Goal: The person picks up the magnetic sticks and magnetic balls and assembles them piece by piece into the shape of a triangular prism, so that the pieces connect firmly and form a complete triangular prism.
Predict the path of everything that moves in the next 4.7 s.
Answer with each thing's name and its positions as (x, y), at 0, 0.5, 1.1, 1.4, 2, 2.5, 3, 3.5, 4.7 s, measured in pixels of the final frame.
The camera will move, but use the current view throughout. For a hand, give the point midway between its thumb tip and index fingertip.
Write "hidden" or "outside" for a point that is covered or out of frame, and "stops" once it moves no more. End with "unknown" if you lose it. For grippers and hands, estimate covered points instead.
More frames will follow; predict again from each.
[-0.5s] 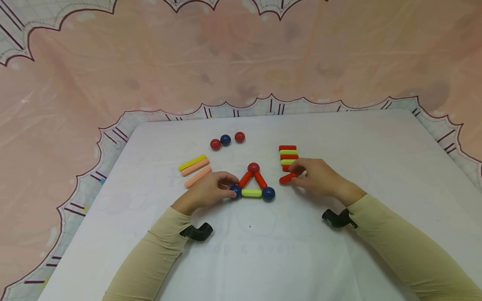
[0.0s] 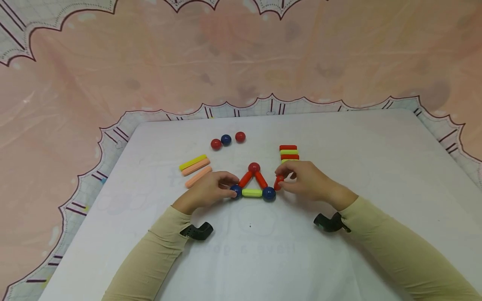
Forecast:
short red magnetic stick: (279, 182) (271, 185) (269, 186) (265, 187) (260, 193) (260, 193) (253, 200) stops
short red magnetic stick: (290, 167) (290, 167) (290, 167) (290, 167) (290, 167) (290, 167) (291, 170) (286, 173) (269, 173)
right hand: (273, 179) (265, 182) (260, 185) (260, 185) (278, 173) (287, 170) (286, 171) (281, 173) (263, 175)

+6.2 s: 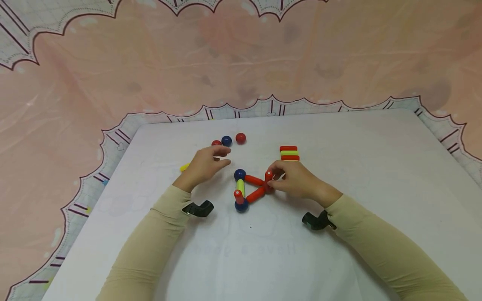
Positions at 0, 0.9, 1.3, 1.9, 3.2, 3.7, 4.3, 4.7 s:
red magnetic ball: (216, 144) (216, 146) (216, 148) (220, 151) (233, 187) (229, 183) stops
left hand: (226, 157) (214, 142) (214, 145) (216, 149) (229, 187) (228, 184) (218, 157) (223, 141)
right hand: (262, 180) (263, 183) (263, 184) (263, 184) (262, 185) (260, 190) stops

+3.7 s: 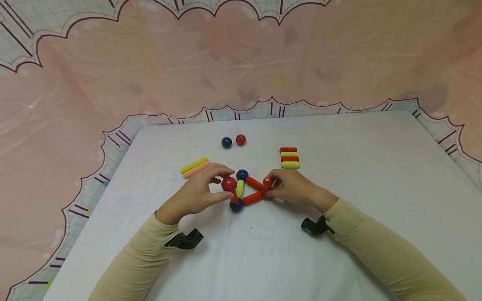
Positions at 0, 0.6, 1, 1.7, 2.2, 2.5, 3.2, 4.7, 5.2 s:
blue magnetic ball: (227, 143) (227, 143) (227, 143) (227, 145) (224, 153) (230, 148) (254, 165) (263, 175) (265, 176)
left hand: (228, 185) (219, 158) (224, 142) (224, 142) (222, 151) (228, 148) (250, 164) (260, 175) (261, 176)

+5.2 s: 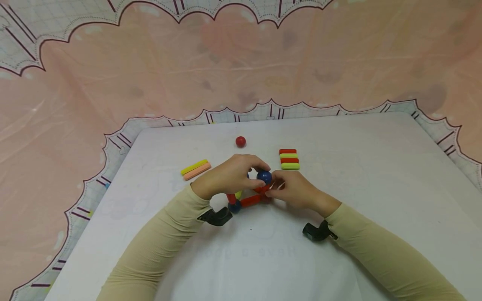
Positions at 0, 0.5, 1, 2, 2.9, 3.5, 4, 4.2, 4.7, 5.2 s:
short red magnetic stick: (232, 198) (232, 198) (228, 197) (219, 189) (219, 187) (227, 183) (234, 182) stops
short red magnetic stick: (266, 189) (265, 190) (265, 190) (252, 201) (251, 203) (250, 213) (248, 215) (249, 214) (249, 214) (245, 216)
red magnetic ball: (228, 186) (228, 186) (220, 185) (216, 175) (216, 175) (223, 173) (230, 171) (232, 169) stops
blue magnetic ball: (264, 177) (264, 178) (262, 179) (250, 190) (249, 193) (248, 200) (246, 204) stops
left hand: (261, 177) (238, 181) (223, 185) (217, 177) (219, 187) (226, 185) (232, 185) (234, 182) (228, 169) (230, 169)
right hand: (262, 190) (261, 190) (261, 194) (253, 195) (240, 178) (255, 186) (262, 191) (264, 192) (264, 192) (267, 189)

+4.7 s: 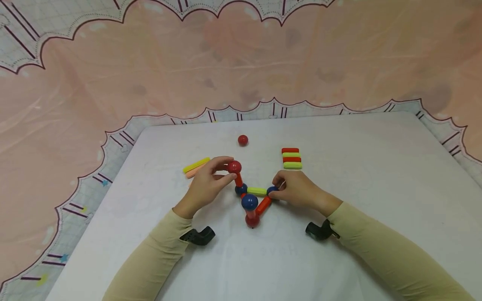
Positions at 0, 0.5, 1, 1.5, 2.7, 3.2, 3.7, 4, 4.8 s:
short lime-green magnetic stick: (293, 166) (293, 166) (293, 166) (292, 168) (279, 174) (275, 185) (273, 187) stops
right hand: (266, 191) (270, 187) (288, 169) (287, 170) (274, 176) (271, 186) (268, 188) (267, 190) (249, 146)

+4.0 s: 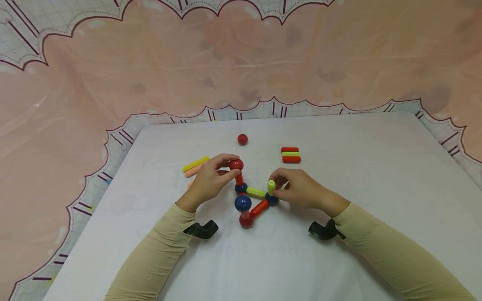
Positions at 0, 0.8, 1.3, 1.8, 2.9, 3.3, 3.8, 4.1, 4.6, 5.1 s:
red magnetic ball: (242, 140) (242, 140) (241, 139) (248, 147) (265, 166) (268, 173) stops
right hand: (266, 189) (248, 146) (237, 143) (240, 145) (260, 167) (263, 174) (263, 178) stops

